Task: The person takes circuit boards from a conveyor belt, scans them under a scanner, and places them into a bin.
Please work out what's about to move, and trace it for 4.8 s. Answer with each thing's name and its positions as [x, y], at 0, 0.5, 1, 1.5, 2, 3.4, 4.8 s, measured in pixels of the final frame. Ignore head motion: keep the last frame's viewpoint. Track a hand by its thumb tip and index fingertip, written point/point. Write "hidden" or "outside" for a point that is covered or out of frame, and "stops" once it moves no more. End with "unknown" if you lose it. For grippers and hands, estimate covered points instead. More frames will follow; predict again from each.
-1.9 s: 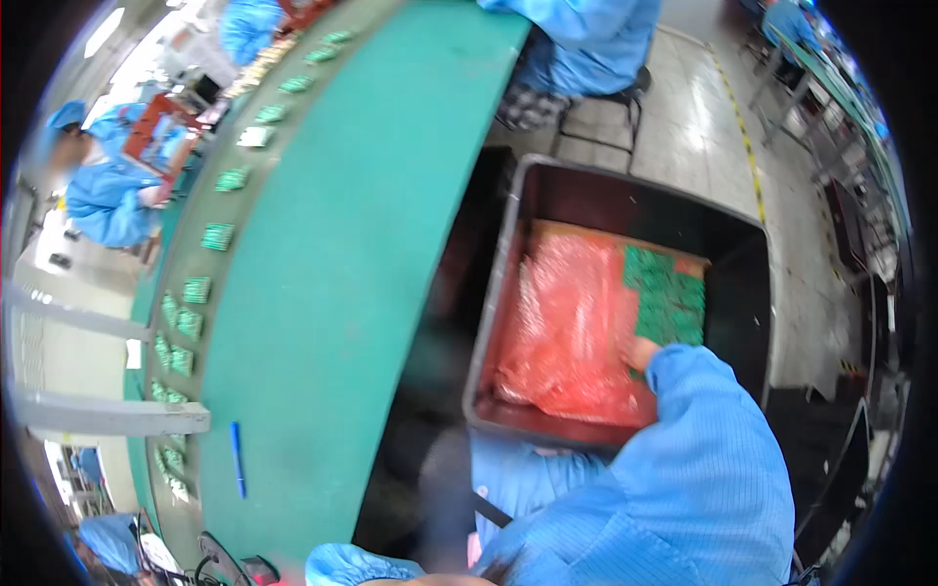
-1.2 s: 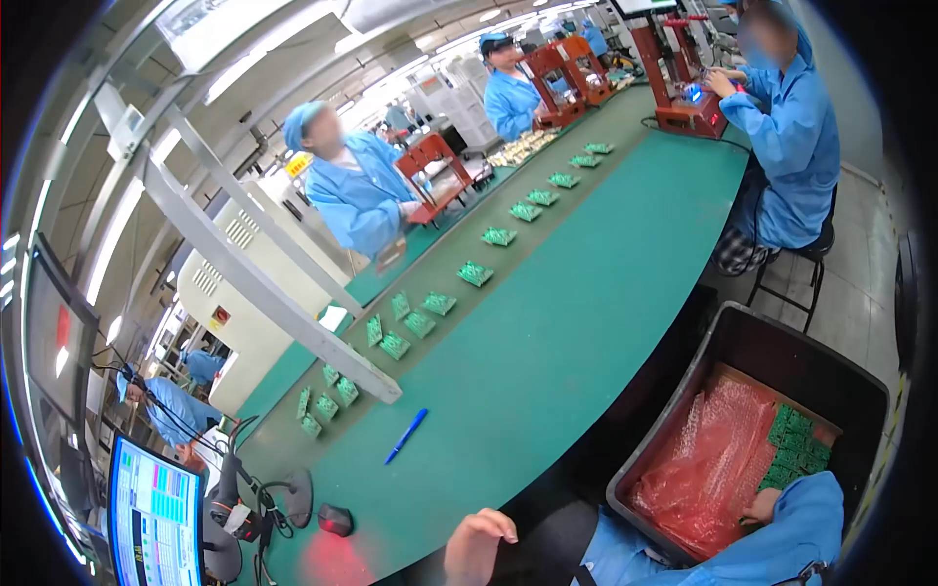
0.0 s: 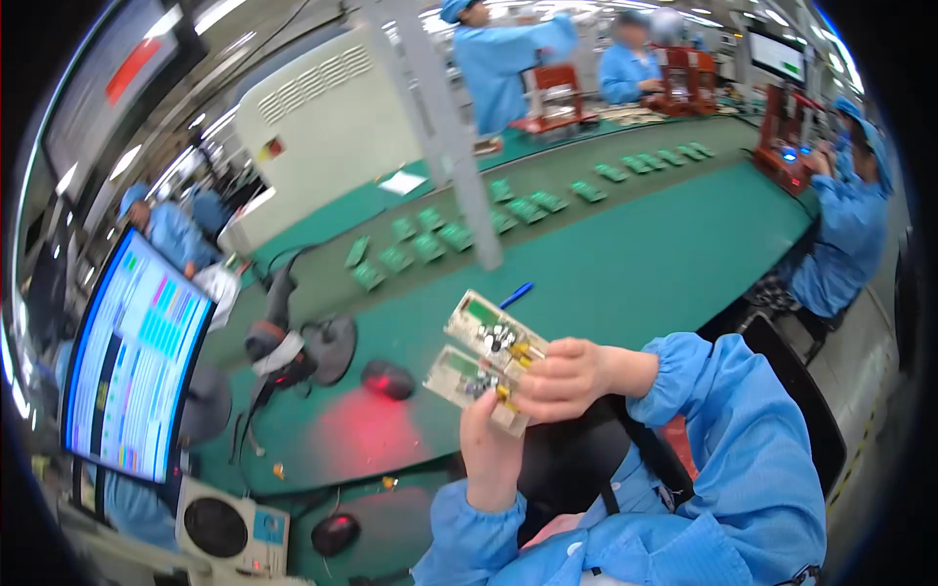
cream and green circuit board: [473, 390] [402, 402] [417, 398] [432, 402] [477, 389] [355, 400] [425, 424]
cream and green circuit board: [495, 334] [413, 363] [442, 357] [447, 355] [479, 334] [485, 399] [454, 384]
left hand: [487, 393]/[492, 366] [407, 396]/[411, 372] [420, 393]/[423, 361] [447, 396]/[422, 365] [445, 406]/[437, 360] [354, 388]/[358, 377] [429, 427]/[441, 398]
right hand: [528, 413]/[528, 407] [427, 371]/[418, 348] [459, 365]/[455, 342] [484, 376]/[470, 371] [520, 321]/[501, 324] [422, 358]/[412, 344] [401, 329]/[409, 331]

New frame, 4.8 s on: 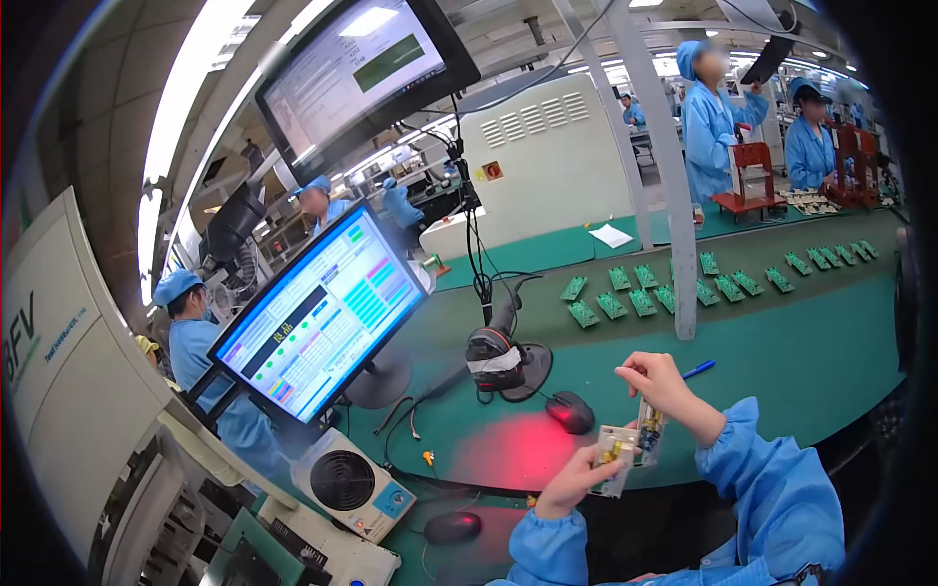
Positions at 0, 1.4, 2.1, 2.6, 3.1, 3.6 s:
cream and green circuit board: [613, 460] [511, 451] [525, 454] [586, 326] [552, 302] [514, 314]
cream and green circuit board: [648, 432] [528, 425] [548, 435] [606, 328] [578, 321] [557, 316]
left hand: [618, 463]/[632, 441] [514, 442]/[515, 432] [532, 453]/[535, 439] [601, 313]/[600, 316] [563, 305]/[551, 304] [529, 306]/[512, 308]
right hand: [620, 373]/[624, 377] [646, 392]/[643, 397] [652, 387]/[651, 394] [668, 371]/[671, 374] [660, 384]/[669, 382] [657, 386]/[665, 381]

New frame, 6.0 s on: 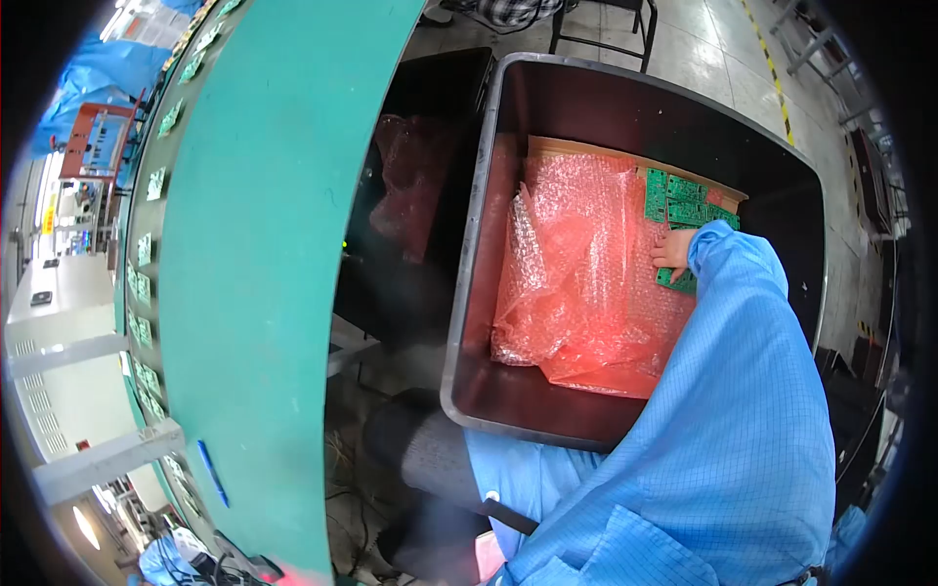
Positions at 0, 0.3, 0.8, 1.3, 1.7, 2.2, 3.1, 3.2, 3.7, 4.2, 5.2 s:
cream and green circuit board: hidden hidden hidden outside outside [294, 555] [283, 554] [283, 557] outside outside outside
cream and green circuit board: hidden hidden [626, 347] outside outside [266, 548] [270, 548] [271, 551] [270, 537] stops
cream and green circuit board: hidden hidden hidden outside [238, 565] [234, 515] [264, 490] stops

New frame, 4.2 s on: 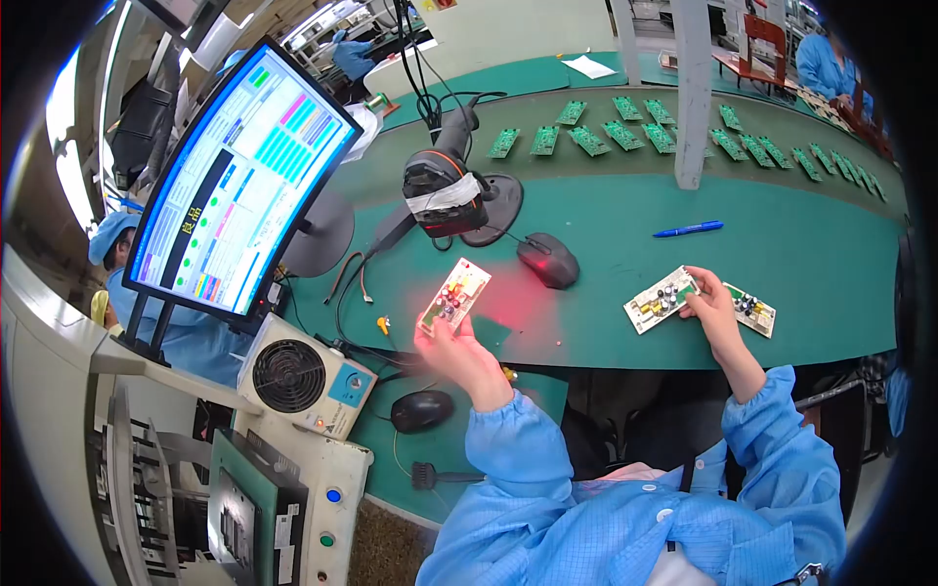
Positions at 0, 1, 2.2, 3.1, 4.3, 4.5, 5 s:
cream and green circuit board: [454, 297] [488, 293] hidden [472, 150] stops
cream and green circuit board: [661, 299] [660, 297] [662, 292] [696, 245] [507, 283] [505, 284] [605, 204]
cream and green circuit board: [747, 309] [747, 309] [747, 309] [747, 309] [736, 303] [736, 302] [706, 217]
left hand: [436, 319]/[426, 309] [465, 307]/[456, 296] [463, 131]/[462, 125] [650, 185]/[647, 196] [496, 270]/[488, 260] [496, 272]/[486, 260] [609, 189]/[598, 173]
right hand: [687, 295]/[683, 269] [686, 295]/[683, 264] [683, 298]/[685, 269] [714, 268]/[724, 245] [749, 319]/[759, 296] [750, 322]/[760, 298] [733, 218]/[710, 231]

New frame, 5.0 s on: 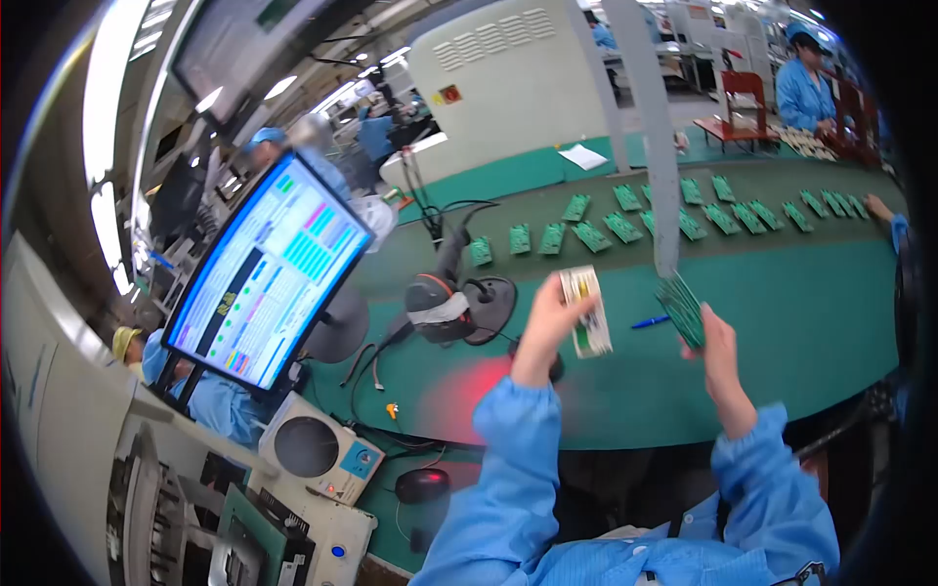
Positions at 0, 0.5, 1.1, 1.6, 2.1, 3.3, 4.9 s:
cream and green circuit board: [585, 311] [536, 192] [547, 211] stops
cream and green circuit board: [682, 311] [613, 295] [609, 307] [619, 286] [568, 368] [466, 402] [508, 213]
left hand: [588, 297]/[580, 281] [544, 202]/[529, 186] [542, 200]/[535, 200] [564, 206]/[565, 213] [577, 347]/[575, 344] [460, 382]/[464, 377] [509, 213]/[503, 214]
right hand: [707, 308]/[687, 323] [628, 305]/[635, 304] [617, 317]/[628, 307] [625, 306]/[639, 279] [597, 364]/[604, 316] unknown

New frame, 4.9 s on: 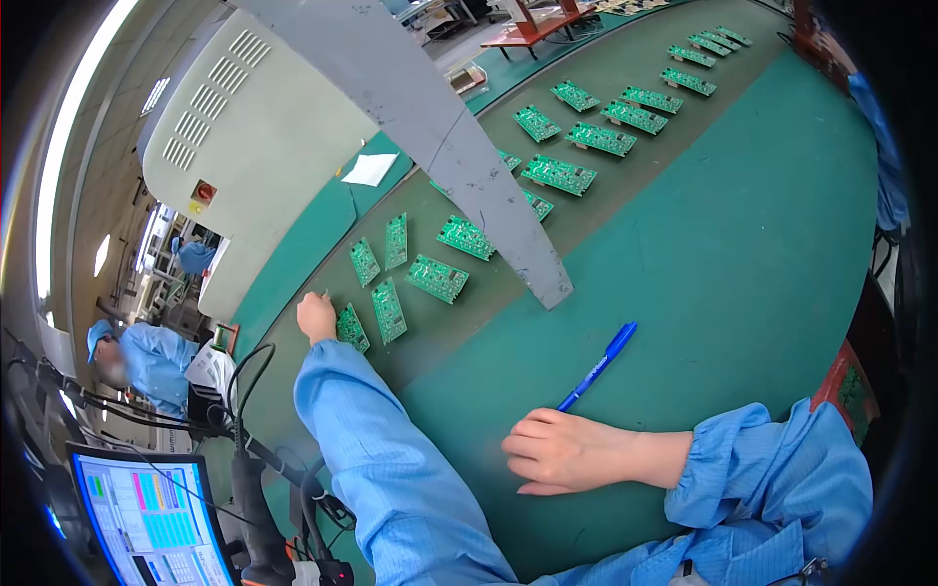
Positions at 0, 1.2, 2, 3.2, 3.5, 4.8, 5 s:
cream and green circuit board: [324, 297] hidden hidden hidden hidden [321, 361] [321, 361]
cream and green circuit board: hidden hidden hidden [865, 405] [885, 404] outside [549, 549]
cream and green circuit board: hidden hidden hidden hidden hidden [652, 505] [676, 468]

